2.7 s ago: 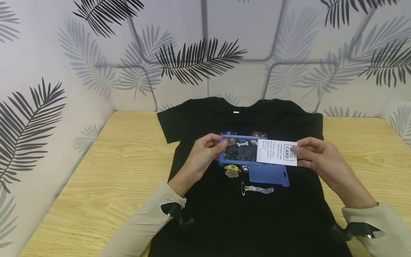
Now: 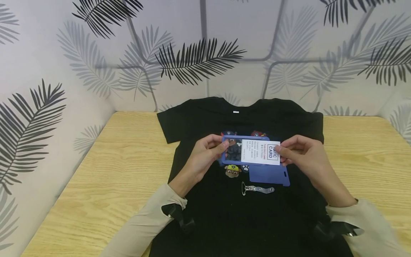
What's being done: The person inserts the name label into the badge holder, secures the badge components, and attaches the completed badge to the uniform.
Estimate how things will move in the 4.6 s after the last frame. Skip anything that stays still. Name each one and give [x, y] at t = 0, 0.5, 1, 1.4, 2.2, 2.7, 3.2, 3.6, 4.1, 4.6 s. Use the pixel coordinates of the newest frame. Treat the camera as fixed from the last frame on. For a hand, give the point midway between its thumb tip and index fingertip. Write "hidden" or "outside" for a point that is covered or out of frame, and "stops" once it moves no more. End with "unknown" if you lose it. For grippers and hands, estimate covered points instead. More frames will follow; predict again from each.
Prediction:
white ID card label: [261, 152] [256, 152] [250, 151] [246, 152] [245, 152] [243, 154] [242, 151] stops
right hand: [273, 146] [268, 147] [263, 147] [259, 147] [260, 148] [258, 155] [262, 154] [271, 152] [272, 163] [275, 169]

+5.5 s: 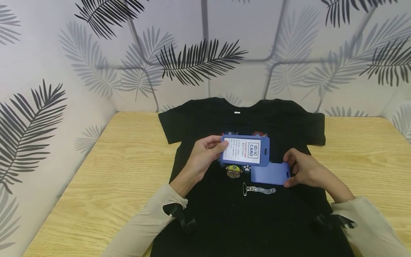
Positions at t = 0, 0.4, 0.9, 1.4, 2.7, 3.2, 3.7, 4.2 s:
blue badge holder frame: [245, 151] [245, 150] [244, 150] [237, 140] [244, 150] stops
white ID card label: [242, 150] [241, 150] [241, 150] [234, 140] [240, 149] stops
blue badge back cover: [270, 173] [272, 172] [278, 162] [285, 152] [280, 153] stops
left hand: [226, 140] [226, 140] [226, 140] [218, 133] [226, 140] stops
right hand: [279, 169] [279, 163] [286, 152] [296, 146] [292, 147] stops

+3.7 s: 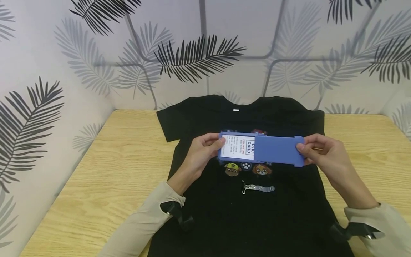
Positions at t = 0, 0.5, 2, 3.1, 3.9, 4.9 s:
blue badge holder frame: [243, 148] [244, 148] [246, 149] [246, 151] [248, 154] [246, 161]
white ID card label: [239, 147] [240, 148] [239, 149] [239, 151] [238, 153] [233, 161]
blue badge back cover: [279, 151] [279, 151] [276, 152] [275, 153] [271, 155] [266, 161]
left hand: [224, 138] [225, 139] [227, 141] [228, 142] [230, 145] [227, 152]
right hand: [291, 145] [292, 145] [289, 146] [288, 146] [285, 148] [279, 154]

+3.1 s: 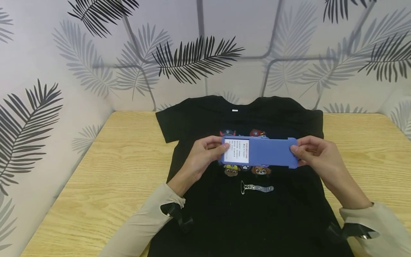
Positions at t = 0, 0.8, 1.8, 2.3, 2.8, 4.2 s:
blue badge holder frame: [245, 151] [247, 153] [245, 161] [241, 162] [246, 162] [249, 164]
white ID card label: [238, 151] [237, 153] [232, 161] stops
blue badge back cover: [274, 153] [270, 155] [265, 161] [260, 163] stops
left hand: [227, 143] [229, 145] [226, 152] [223, 154] [227, 154] [229, 156]
right hand: [287, 146] [283, 148] [278, 154] [274, 156] stops

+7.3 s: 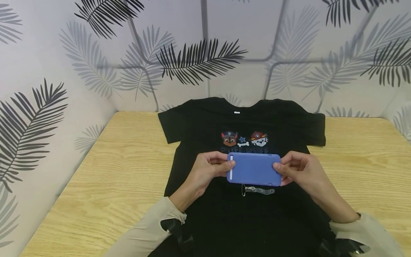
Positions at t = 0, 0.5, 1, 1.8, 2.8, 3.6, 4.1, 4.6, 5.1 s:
blue badge holder frame: [252, 168] [253, 169] [254, 170] [254, 172] [254, 171] [255, 170] [254, 171] [243, 169] [230, 162]
blue badge back cover: [256, 169] [256, 170] [255, 170] [255, 172] [254, 171] [255, 170] [254, 171] [243, 169] [230, 162]
left hand: [232, 159] [233, 161] [233, 161] [233, 163] [233, 163] [234, 162] [236, 167] [228, 165] [217, 161]
right hand: [272, 163] [271, 164] [271, 165] [271, 167] [271, 167] [269, 161] [266, 154] [260, 155] [255, 173]

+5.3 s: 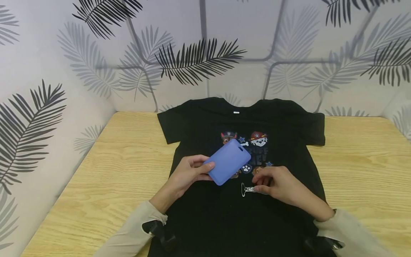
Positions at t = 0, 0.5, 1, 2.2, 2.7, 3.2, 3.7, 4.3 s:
blue badge holder frame: [227, 162] [227, 161] [228, 162] [232, 168] [232, 169] [236, 173] [238, 175] [246, 181]
blue badge back cover: [227, 162] [227, 161] [228, 162] [232, 168] [232, 169] [236, 173] [238, 175] [246, 181]
metal badge pin with clear strap: [251, 189] [250, 191] [258, 173] [269, 169] [269, 160] [269, 158] [266, 161] [263, 161]
left hand: [215, 161] [215, 160] [217, 162] [219, 166] [220, 167] [222, 169] [224, 171] [233, 180]
right hand: [251, 182] [249, 186] [256, 170] [268, 156] [270, 152] [270, 150] [267, 150] [265, 146]

